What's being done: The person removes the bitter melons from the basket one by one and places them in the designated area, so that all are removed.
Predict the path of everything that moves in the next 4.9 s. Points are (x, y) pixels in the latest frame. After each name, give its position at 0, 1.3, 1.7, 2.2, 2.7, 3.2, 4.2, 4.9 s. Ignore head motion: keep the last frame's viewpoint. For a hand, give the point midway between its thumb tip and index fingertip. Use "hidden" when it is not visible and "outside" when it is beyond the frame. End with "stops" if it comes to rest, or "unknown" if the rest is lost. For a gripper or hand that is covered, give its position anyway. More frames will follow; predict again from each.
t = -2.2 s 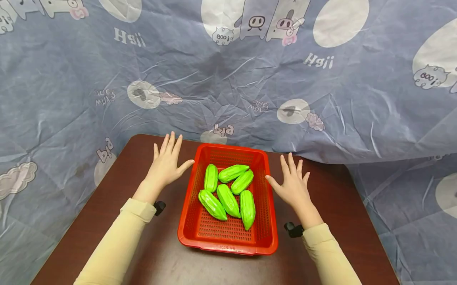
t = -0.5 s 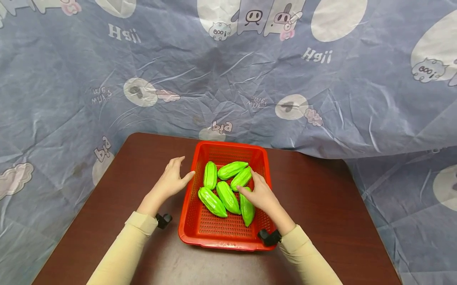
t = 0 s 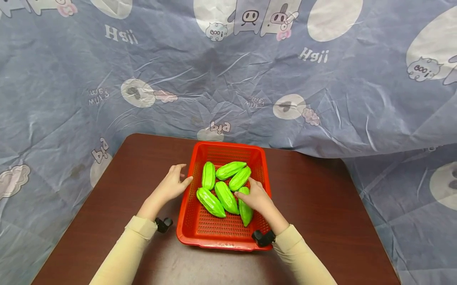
green bitter melon: (245, 207) (246, 207) (247, 206) (247, 205) (250, 193) (263, 178) (284, 181) (282, 189)
right hand: (248, 185) (250, 198) (250, 197) (251, 197) (254, 184) (270, 169) (291, 174) (289, 183)

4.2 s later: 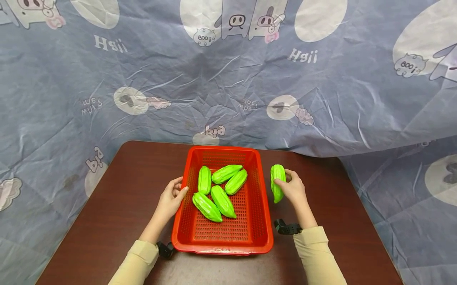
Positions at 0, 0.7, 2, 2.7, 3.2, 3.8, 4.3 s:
green bitter melon: (278, 183) (277, 191) (272, 193) stops
right hand: (286, 175) (284, 184) (280, 186) (282, 182) (284, 173) (268, 164) (248, 168)

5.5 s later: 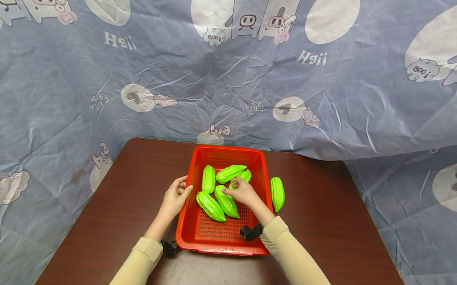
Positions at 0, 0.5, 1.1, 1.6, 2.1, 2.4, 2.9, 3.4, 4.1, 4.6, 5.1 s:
green bitter melon: (226, 201) (226, 201) (226, 201) (227, 201) (229, 195) (230, 191) (237, 180) (253, 175) (275, 175) (286, 178) (292, 184)
right hand: (232, 186) (230, 194) (232, 200) (232, 201) (235, 195) (236, 191) (244, 180) (261, 173) (283, 174) (294, 176) (300, 182)

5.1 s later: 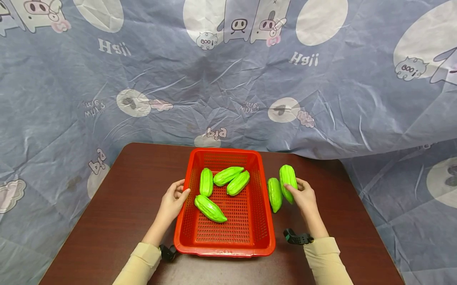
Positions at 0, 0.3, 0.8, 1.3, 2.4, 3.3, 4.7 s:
green bitter melon: (288, 184) (290, 187) (291, 192) (289, 196) stops
right hand: (296, 182) (298, 186) (298, 191) (297, 194) (298, 194) (282, 170) (223, 185)

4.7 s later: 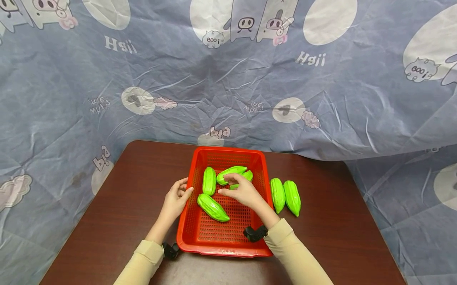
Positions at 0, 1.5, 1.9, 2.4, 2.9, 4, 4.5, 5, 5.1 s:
green bitter melon: (213, 207) (213, 207) (213, 208) (214, 207) (217, 196) (243, 177) (261, 173) (274, 174) (278, 175)
right hand: (226, 184) (218, 208) (219, 209) (219, 209) (223, 197) (249, 178) (268, 174) (282, 175) (287, 176)

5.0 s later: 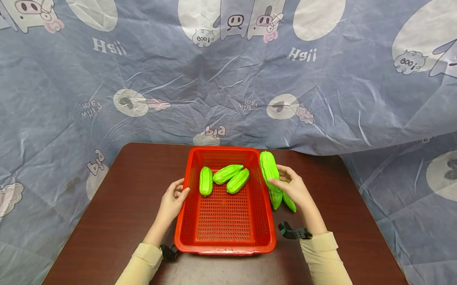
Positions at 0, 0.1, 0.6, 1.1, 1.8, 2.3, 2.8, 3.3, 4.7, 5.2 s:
green bitter melon: (269, 171) (273, 172) (292, 177) (302, 183) (306, 192) (303, 194) stops
right hand: (277, 172) (282, 173) (299, 176) (310, 183) (314, 194) (312, 196) (312, 197) (312, 196) (303, 171) (280, 167)

